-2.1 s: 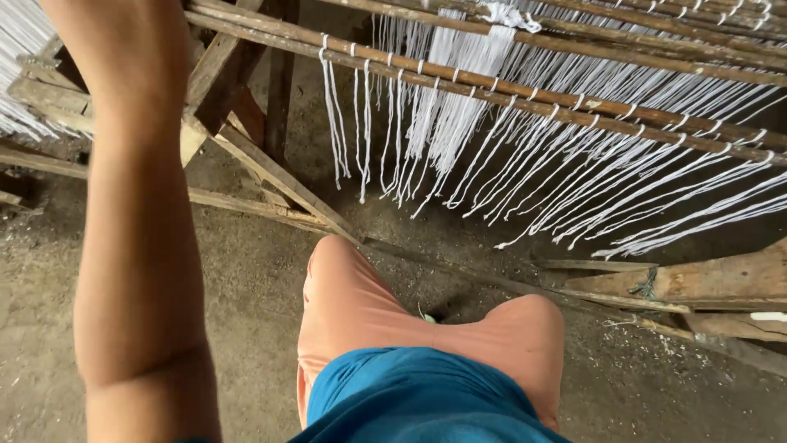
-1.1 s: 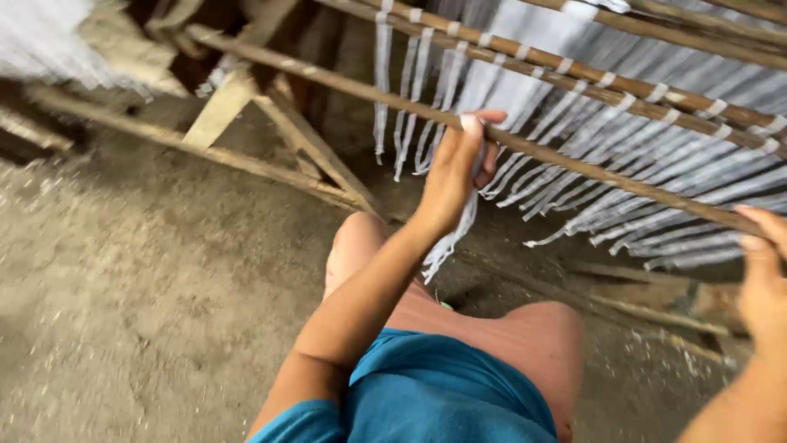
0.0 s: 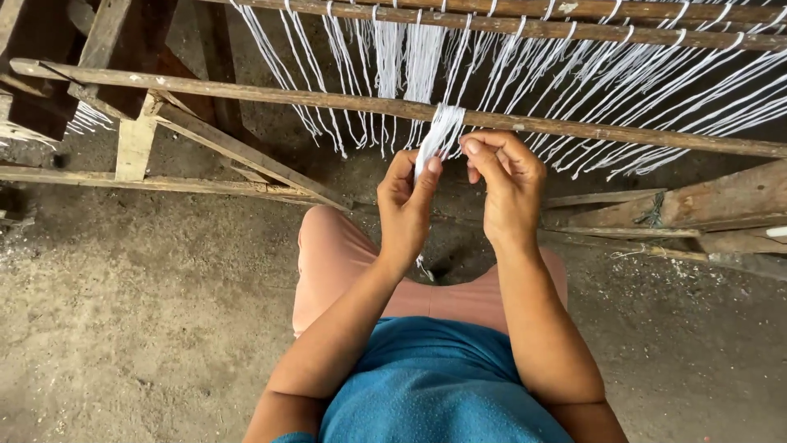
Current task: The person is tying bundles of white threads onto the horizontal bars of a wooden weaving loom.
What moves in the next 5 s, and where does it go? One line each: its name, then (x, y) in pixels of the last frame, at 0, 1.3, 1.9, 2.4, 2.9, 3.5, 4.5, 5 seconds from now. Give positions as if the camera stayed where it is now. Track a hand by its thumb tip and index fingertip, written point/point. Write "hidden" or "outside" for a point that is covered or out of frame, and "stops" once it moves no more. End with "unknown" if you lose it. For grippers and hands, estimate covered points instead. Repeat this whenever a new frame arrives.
bundle of white threads: (435, 145) (397, 149) (381, 148) (397, 151) (408, 142) (411, 142) (406, 139) (383, 143)
left hand: (436, 159)/(438, 166) (404, 154)/(406, 157) (387, 158)/(384, 160) (402, 167)/(399, 160) (407, 159)/(412, 153) (403, 163)/(411, 156) (409, 157)/(405, 150) (387, 160)/(398, 161)
right hand: (470, 141)/(464, 138) (644, 155)/(616, 154) outside (647, 205)/(628, 206) (420, 142)/(418, 137) (478, 135)/(478, 127) (417, 142)/(420, 139) (543, 144)/(525, 154)

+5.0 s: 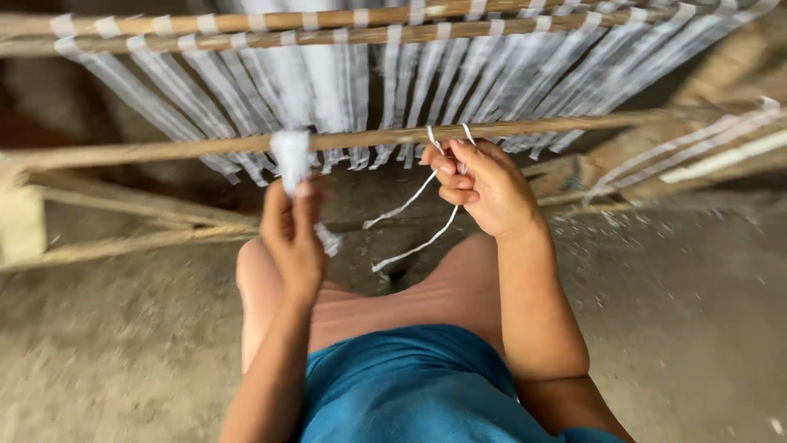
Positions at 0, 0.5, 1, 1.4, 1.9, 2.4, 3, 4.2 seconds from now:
bundle of white threads: (295, 170) (283, 174) (290, 174) (311, 169) (297, 163) (296, 161) (302, 164) (249, 174)
left hand: (303, 187)/(316, 184) (292, 181)/(304, 181) (301, 192)/(306, 199) (311, 188)/(317, 183) (298, 183)/(308, 183) (301, 182)/(306, 179) (319, 190)/(326, 193) (271, 193)/(278, 198)
right hand: (453, 141)/(439, 153) (663, 128)/(629, 140) (663, 129)/(645, 124) (437, 202)/(439, 213) (345, 152)/(340, 143) (311, 158)/(315, 156) (320, 174)/(327, 155) (518, 133)/(497, 144)

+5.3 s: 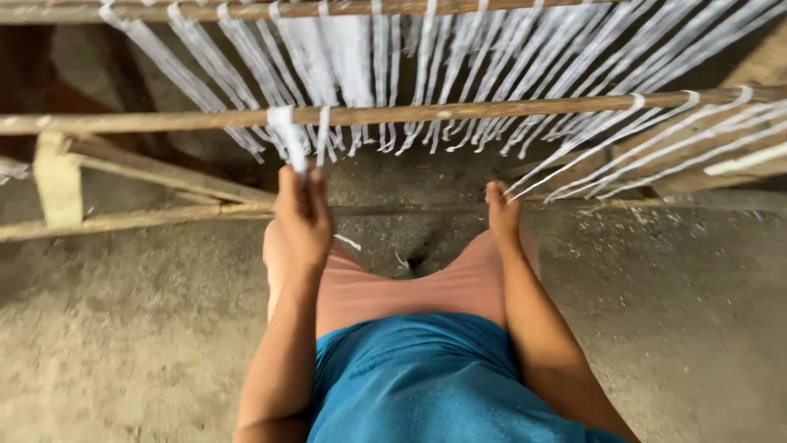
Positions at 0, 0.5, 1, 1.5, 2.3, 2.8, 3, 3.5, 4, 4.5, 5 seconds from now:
bundle of white threads: (293, 145) (297, 136) (290, 135) (271, 127) (273, 133) (280, 132) (282, 134) (285, 135) (289, 139) (280, 138) (264, 134)
left hand: (315, 169)/(312, 172) (303, 169)/(311, 153) (294, 166)/(305, 153) (269, 157)/(281, 153) (279, 154)/(296, 154) (281, 157)/(297, 150) (278, 161)/(286, 148) (277, 164)/(292, 153) (297, 173)/(303, 169) (279, 164)/(288, 165) (263, 163)/(274, 160)
right hand: (491, 181)/(490, 197) (328, 167)/(317, 119) (320, 131)/(325, 131) (348, 116)/(350, 109) (564, 102)/(511, 132) (405, 227)/(422, 228) (366, 237)/(377, 250) (334, 130)/(331, 129) (299, 167)/(301, 163) (365, 133)/(360, 130) (377, 146)/(370, 164)

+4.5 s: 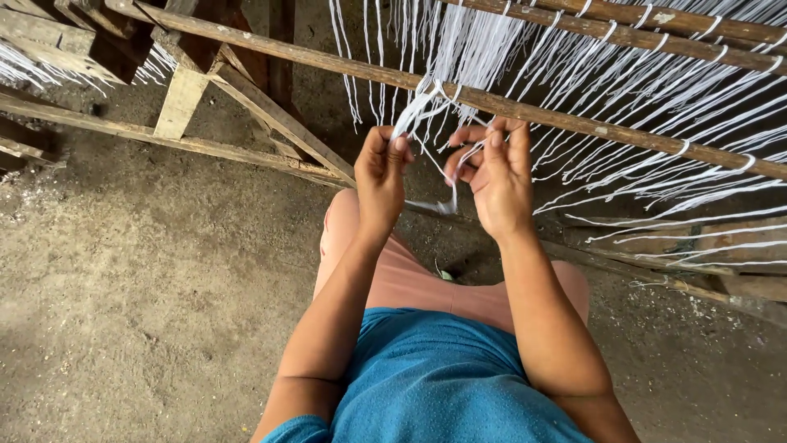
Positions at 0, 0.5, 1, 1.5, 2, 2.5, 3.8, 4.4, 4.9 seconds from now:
bundle of white threads: (411, 116) (398, 108) (410, 115) (401, 113) (404, 111) (415, 109) (394, 104) (357, 82) (361, 87)
left hand: (401, 139)/(407, 142) (388, 133)/(397, 133) (415, 144)/(419, 140) (399, 139)/(414, 140) (402, 139)/(415, 146) (399, 136)/(410, 129) (382, 128)/(390, 133) (351, 96)/(359, 97) (357, 105)/(367, 108)
right hand: (497, 133)/(491, 129) (496, 149)/(484, 164) (447, 186)/(455, 122) (541, 134)/(506, 144) (555, 149)/(506, 163) (421, 239)/(429, 252) (460, 94)/(441, 70) (467, 107)/(435, 118) (496, 95)/(434, 112)

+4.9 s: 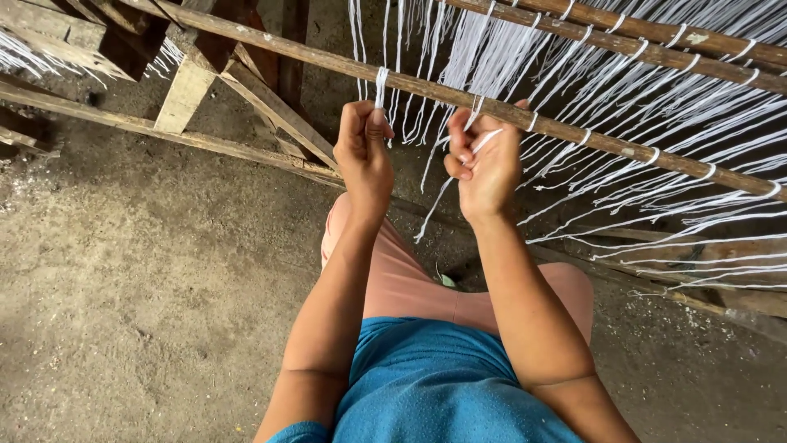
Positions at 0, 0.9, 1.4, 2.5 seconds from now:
bundle of white threads: (380, 94) (376, 96) (339, 84) (335, 93)
left hand: (374, 112)/(384, 115) (360, 128)/(366, 122) (319, 106)/(329, 101) (320, 133)/(322, 130)
right hand: (519, 108)/(453, 121) (364, 113)/(362, 110) (421, 126)/(405, 122) (331, 104)/(320, 113)

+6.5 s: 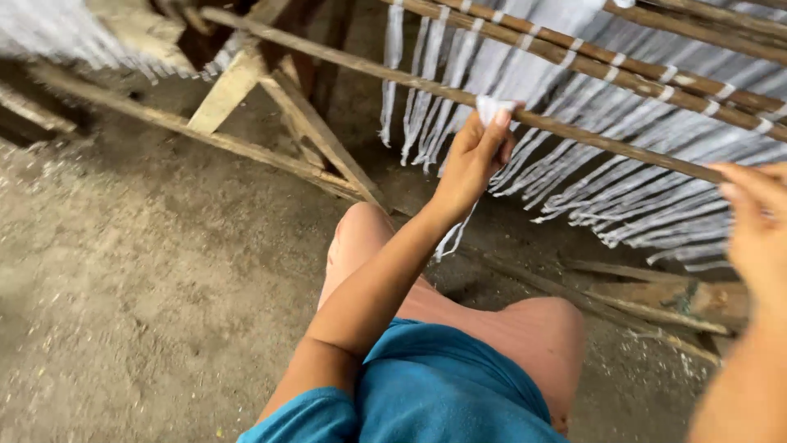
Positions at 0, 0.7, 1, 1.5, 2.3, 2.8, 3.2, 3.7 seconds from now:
long wooden rod: (492, 107) (518, 138) stops
bundle of white threads: (482, 154) (509, 187) (511, 181) (508, 175) (510, 178) (504, 187) (503, 183) (503, 177)
left hand: (507, 110)/(518, 137) (511, 181)/(519, 181) (518, 186)/(515, 184) (509, 179)/(512, 186) (505, 194)/(507, 190) (501, 215)/(498, 214) (504, 217)/(496, 221) (508, 197)/(504, 211)
right hand: (724, 185)/(712, 168) (553, 189)/(543, 177) (543, 177)/(537, 178) (551, 178)/(546, 174) (586, 209)/(585, 207) (558, 216)/(547, 211) (530, 208)/(527, 197) (604, 217)/(591, 215)

